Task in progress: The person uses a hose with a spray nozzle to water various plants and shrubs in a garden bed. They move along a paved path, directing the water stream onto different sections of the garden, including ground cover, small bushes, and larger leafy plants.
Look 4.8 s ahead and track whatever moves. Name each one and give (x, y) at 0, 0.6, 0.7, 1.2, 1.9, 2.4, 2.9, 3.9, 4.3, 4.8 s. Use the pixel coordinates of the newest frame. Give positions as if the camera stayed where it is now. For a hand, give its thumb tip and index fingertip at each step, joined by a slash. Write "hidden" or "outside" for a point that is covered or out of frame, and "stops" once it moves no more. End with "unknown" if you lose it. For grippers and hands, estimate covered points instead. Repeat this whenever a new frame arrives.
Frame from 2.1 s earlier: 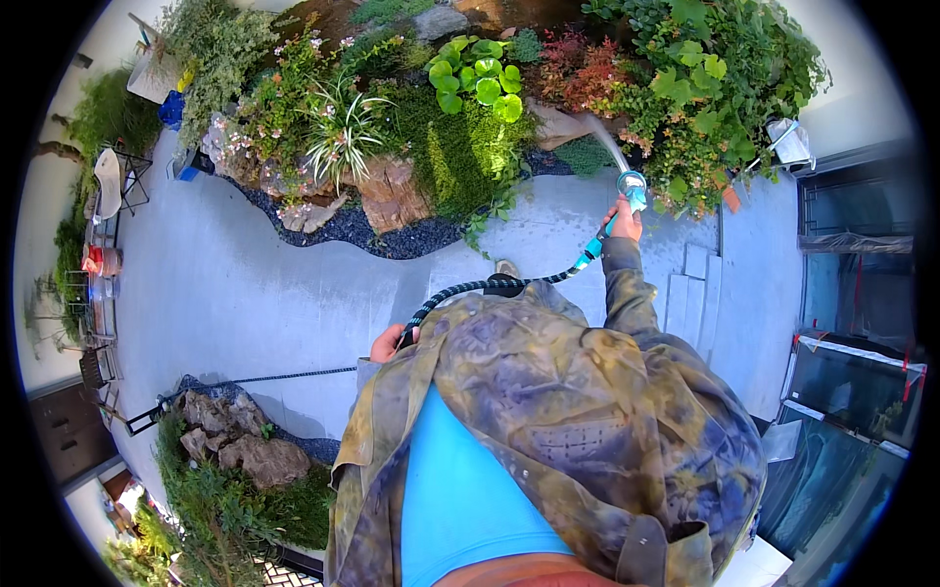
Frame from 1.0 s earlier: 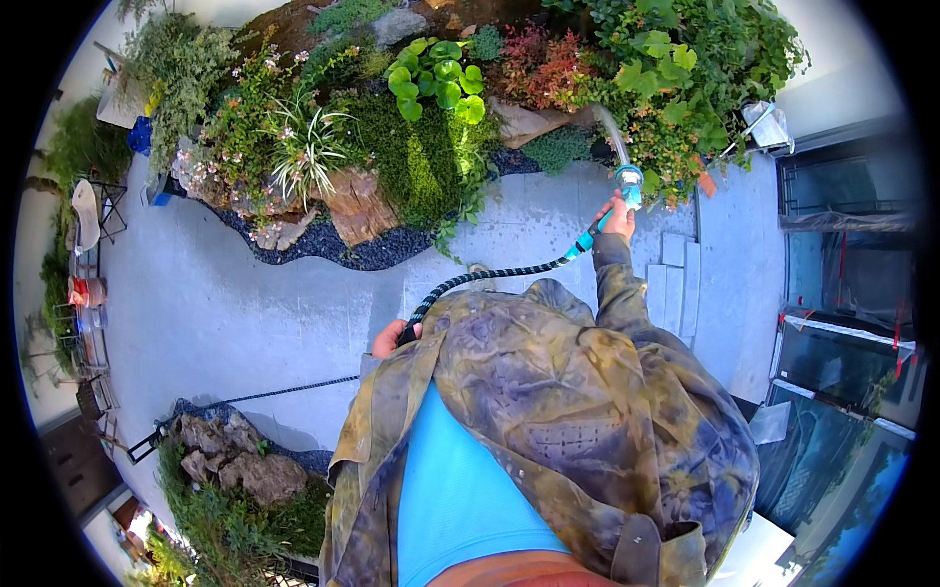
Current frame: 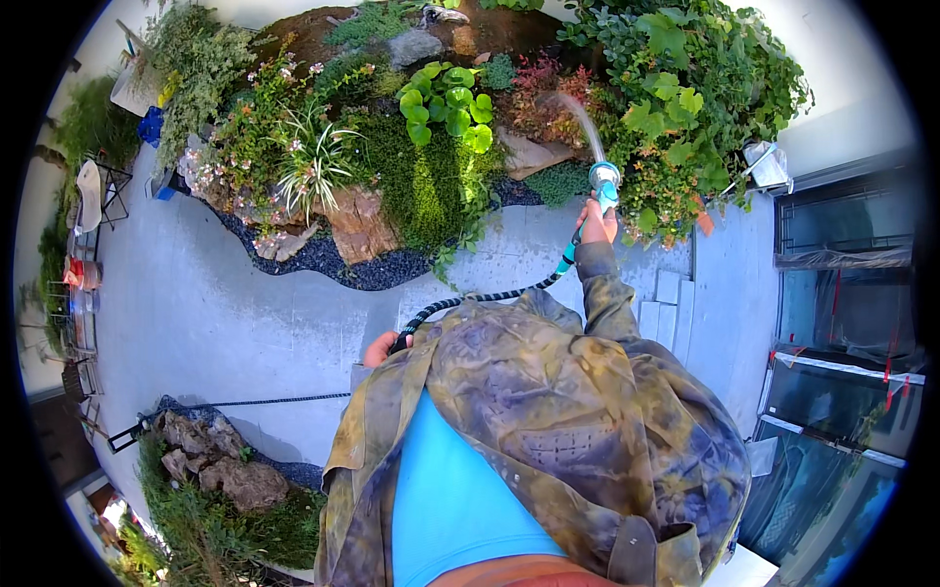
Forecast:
turquoise spray nozzle: (604, 188) (647, 167) (635, 163) (609, 152) (597, 135) (597, 132) (605, 127) (588, 101) (569, 94) (580, 78)
black striped garden hose: (473, 298) (477, 271) (478, 262) (481, 279) (481, 275) (488, 278) (496, 267) (430, 223) (412, 218) (420, 191)
left hand: (411, 337)/(406, 348) (393, 332)/(396, 338) (398, 330)/(400, 336) (412, 333)/(412, 337) (416, 333)/(418, 337) (426, 336)/(426, 339) (441, 329)/(442, 335) (361, 286)/(367, 292) (337, 275)/(344, 283) (341, 242)/(347, 255)
right hand: (590, 199)/(591, 193) (631, 170)/(629, 168) (624, 169)/(623, 168) (593, 164)/(599, 168) (583, 151)/(590, 152) (586, 147)/(595, 147) (594, 141)/(602, 143) (574, 108)/(579, 116) (554, 103)/(561, 110) (568, 84)/(570, 89)

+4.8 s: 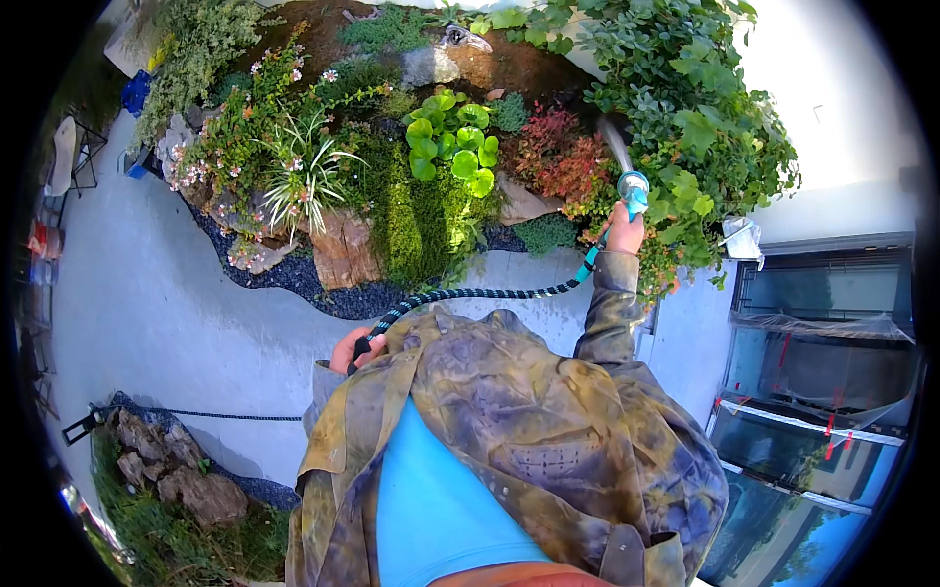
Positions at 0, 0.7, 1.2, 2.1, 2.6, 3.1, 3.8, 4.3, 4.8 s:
turquoise spray nozzle: (633, 197) (615, 173) (591, 168) (703, 155) (721, 194) (774, 214) (738, 165) (718, 150) (653, 134)
black striped garden hose: (467, 292) (474, 285) (482, 296) (494, 265) (499, 279) (497, 256) (501, 265) (500, 278) (489, 274)
left hand: (380, 337)/(381, 345) (397, 330)/(397, 332) (403, 340)/(401, 344) (399, 341)/(400, 344) (399, 336)/(398, 336) (385, 325)/(385, 328) (394, 327)/(394, 328) (400, 334)/(398, 333) (402, 339)/(400, 339)
right hand: (622, 201)/(619, 203) (606, 186)/(603, 181) (585, 186)/(583, 184) (682, 166)/(682, 164) (701, 206)/(702, 201) (753, 221)/(754, 206) (719, 177)/(716, 173) (698, 167)/(697, 154) (637, 155)/(640, 148)

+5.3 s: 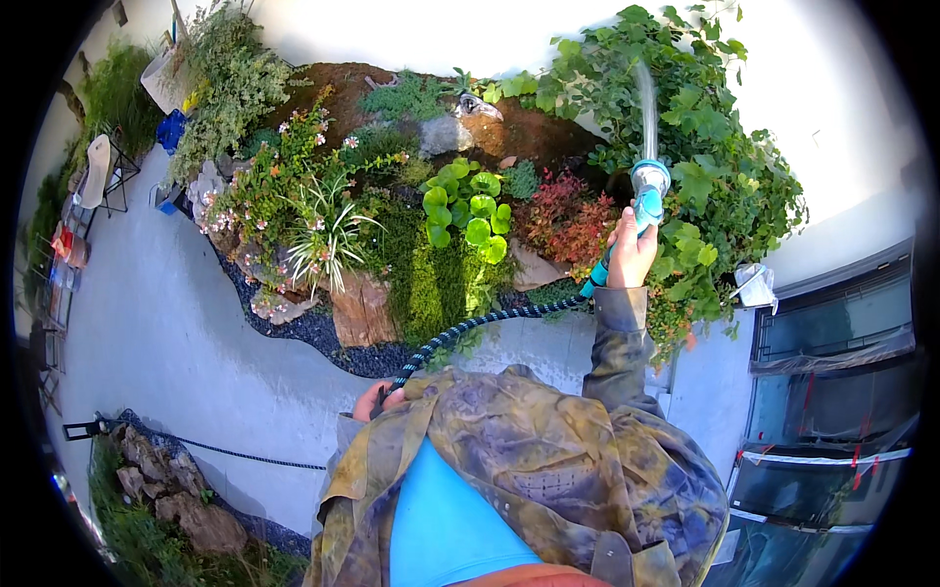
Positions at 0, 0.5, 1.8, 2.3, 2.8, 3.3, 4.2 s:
turquoise spray nozzle: (648, 195) (564, 200) (656, 216) (636, 187) (638, 170) (677, 175) (654, 191)
black striped garden hose: (477, 321) (477, 358) (487, 343) (487, 328) (478, 323) (489, 310) (487, 325)
right hand: (630, 209)/(631, 204) (559, 222)/(561, 220) (635, 232)/(634, 236) (622, 203)/(623, 202) (623, 184)/(623, 187) (661, 187)/(658, 193) (642, 208)/(643, 212)

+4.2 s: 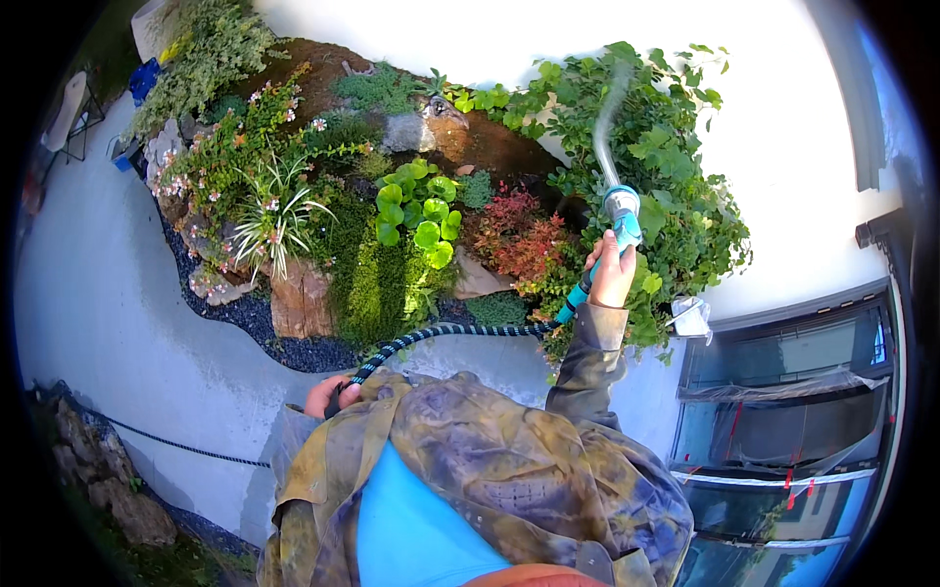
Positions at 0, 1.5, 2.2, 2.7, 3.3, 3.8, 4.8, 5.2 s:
turquoise spray nozzle: (624, 219) (639, 359) (644, 424) (634, 425) (608, 395) (612, 371) (628, 337) (640, 320)
black striped garden hose: (444, 329) (439, 420) (508, 483) (514, 491) (474, 465) (479, 454) (477, 424) (471, 421)
left hand: (356, 389)/(358, 395) (341, 435)/(340, 441) (436, 506)/(429, 507) (461, 505)/(452, 506) (406, 475)/(401, 475) (399, 461)/(394, 461) (393, 469)/(389, 466) (394, 469)/(389, 467)
right hand: (612, 233)/(611, 236) (620, 370)/(614, 373) (630, 441)/(626, 436) (618, 447)/(627, 432) (590, 416)/(597, 408) (595, 393)/(597, 389) (612, 356)/(613, 352) (619, 333)/(619, 335)

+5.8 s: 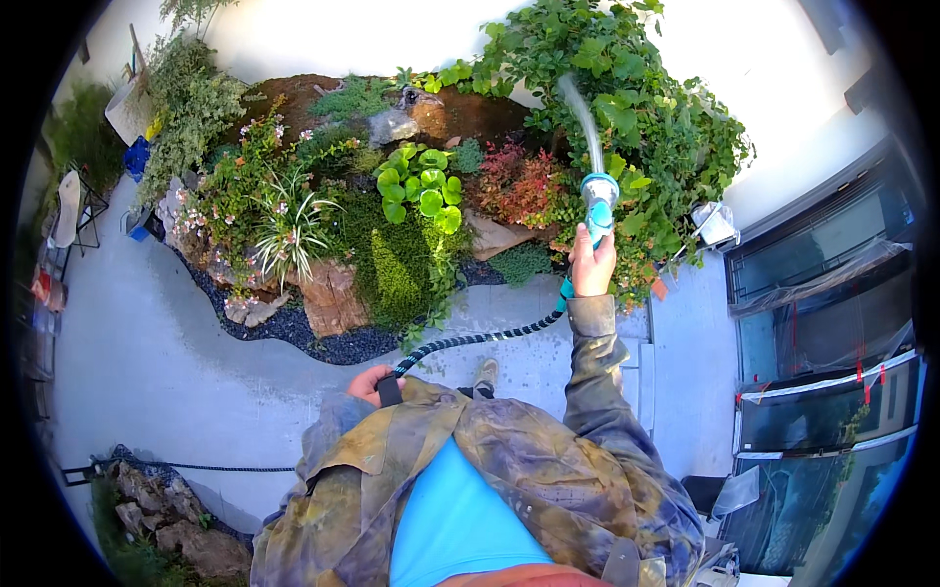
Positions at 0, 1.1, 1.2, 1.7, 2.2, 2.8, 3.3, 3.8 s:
turquoise spray nozzle: (599, 205) (617, 307) (622, 311) (582, 305) (546, 306) (623, 347) (667, 353) (701, 372)
black striped garden hose: (473, 339) (485, 388) (497, 368) (483, 380) (467, 383) (499, 379) (550, 387) (619, 403)
left hand: (403, 384)/(399, 385) (419, 377)/(414, 375) (419, 376)/(414, 374) (420, 380)/(414, 377) (409, 383)/(403, 381) (424, 377)/(419, 376) (496, 374)/(494, 365) (590, 395)/(586, 386)
right hand: (583, 225)/(585, 228) (599, 324)/(602, 325) (605, 322)/(606, 324) (565, 327)/(574, 325) (543, 327)/(551, 321) (607, 359)/(608, 362) (653, 365)/(653, 362) (694, 385)/(696, 381)

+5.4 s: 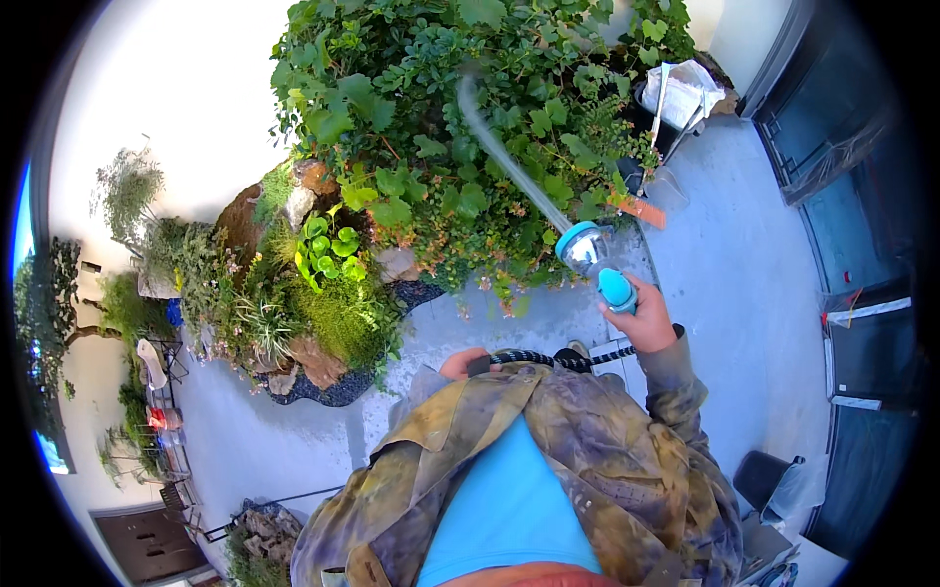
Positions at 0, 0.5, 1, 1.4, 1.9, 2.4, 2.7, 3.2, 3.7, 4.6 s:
turquoise spray nozzle: (599, 267) (597, 195) (604, 158) (580, 146) (563, 84) (549, 56) (573, 34) (611, 112) (654, 138) (740, 90)
black striped garden hose: (543, 360) (576, 330) (573, 315) (579, 315) (564, 286) (547, 282) (548, 281) (555, 297) (572, 288) (600, 257)
left hand: (499, 372)/(493, 368) (526, 367)/(516, 367) (538, 372)/(528, 377) (536, 372)/(527, 374) (528, 369)/(523, 374) (506, 376)/(503, 380) (499, 376)/(496, 379) (492, 370)/(490, 370) (509, 368)/(502, 363) (517, 358)/(516, 354)
right hand: (600, 309)/(602, 287) (612, 235)/(607, 221) (603, 195)/(604, 197) (593, 173)/(589, 169) (581, 104)/(584, 109) (566, 74)/(568, 81) (574, 58)/(574, 67) (622, 128)/(622, 135) (662, 153)/(663, 160) (734, 104)/(731, 108)

